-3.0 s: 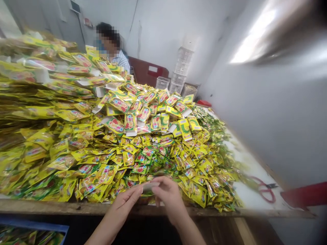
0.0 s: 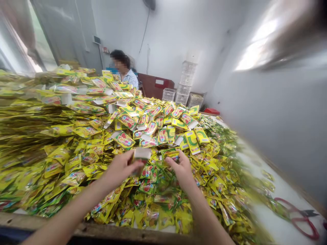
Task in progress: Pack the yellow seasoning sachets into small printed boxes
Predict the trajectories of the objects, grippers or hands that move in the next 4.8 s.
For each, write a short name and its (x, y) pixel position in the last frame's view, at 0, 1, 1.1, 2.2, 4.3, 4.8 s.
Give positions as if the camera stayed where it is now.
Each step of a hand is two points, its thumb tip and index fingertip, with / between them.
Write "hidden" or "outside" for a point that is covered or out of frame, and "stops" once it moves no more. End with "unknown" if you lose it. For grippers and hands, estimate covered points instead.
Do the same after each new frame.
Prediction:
small yellow printed box: (141, 159) (142, 206) (144, 207) (141, 211) hidden hidden
small yellow printed box: (149, 142) (149, 142) (149, 142) (149, 142) (147, 140) (152, 154)
green and yellow seasoning sachets: (171, 156) (144, 195) (145, 195) hidden hidden hidden
green and yellow seasoning sachets: hidden hidden hidden hidden (149, 194) (178, 168)
left hand: (142, 162)/(143, 158) (149, 210)/(152, 199) (148, 211)/(151, 197) (140, 202)/(143, 195) (154, 144)/(153, 138) (146, 159)/(151, 149)
right hand: (164, 159)/(165, 154) (147, 204)/(145, 202) (147, 201)/(146, 200) (146, 200)/(145, 199) (147, 199)/(150, 192) (175, 167)/(176, 167)

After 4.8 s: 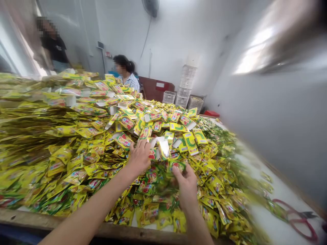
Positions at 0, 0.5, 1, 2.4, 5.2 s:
small yellow printed box: (152, 154) (148, 186) hidden (142, 209) hidden
green and yellow seasoning sachets: (176, 167) (157, 175) hidden hidden hidden
left hand: (146, 158)/(151, 149) (148, 187)/(150, 174) unknown
right hand: (174, 166)/(175, 166) (158, 178)/(154, 176) (148, 198)/(142, 200) (148, 209)/(151, 205) unknown

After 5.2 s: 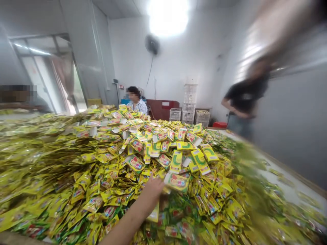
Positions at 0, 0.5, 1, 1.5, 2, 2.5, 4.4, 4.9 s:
small yellow printed box: (159, 186) (168, 206) (180, 232) (178, 242) (175, 238) (180, 244) hidden hidden
green and yellow seasoning sachets: hidden hidden (182, 222) (178, 227) (175, 224) hidden hidden hidden

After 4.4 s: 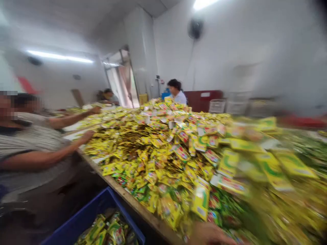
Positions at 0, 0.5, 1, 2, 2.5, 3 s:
small yellow printed box: (201, 199) (201, 199) (201, 199) (201, 199) (198, 197) (219, 211)
green and yellow seasoning sachets: hidden (246, 233) (243, 225) (215, 234) hidden hidden

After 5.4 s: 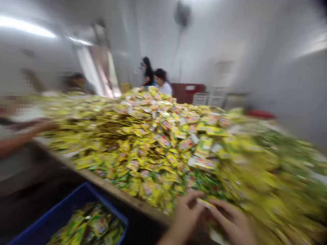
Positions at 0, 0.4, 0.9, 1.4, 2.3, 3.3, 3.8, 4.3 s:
small yellow printed box: (202, 163) (202, 163) (202, 163) (202, 163) (202, 163) (202, 163) (199, 194) (199, 206)
yellow seasoning sachets: hidden hidden hidden (234, 199) (220, 202) (223, 207) (229, 194) (205, 199)

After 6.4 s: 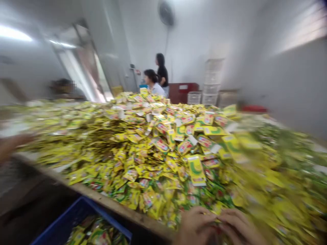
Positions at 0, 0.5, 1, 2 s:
yellow seasoning sachets: hidden hidden (207, 198) (199, 209)
right hand: (222, 230)/(221, 222) (237, 173)/(226, 166) (202, 206)/(205, 196) (196, 211)/(195, 206)

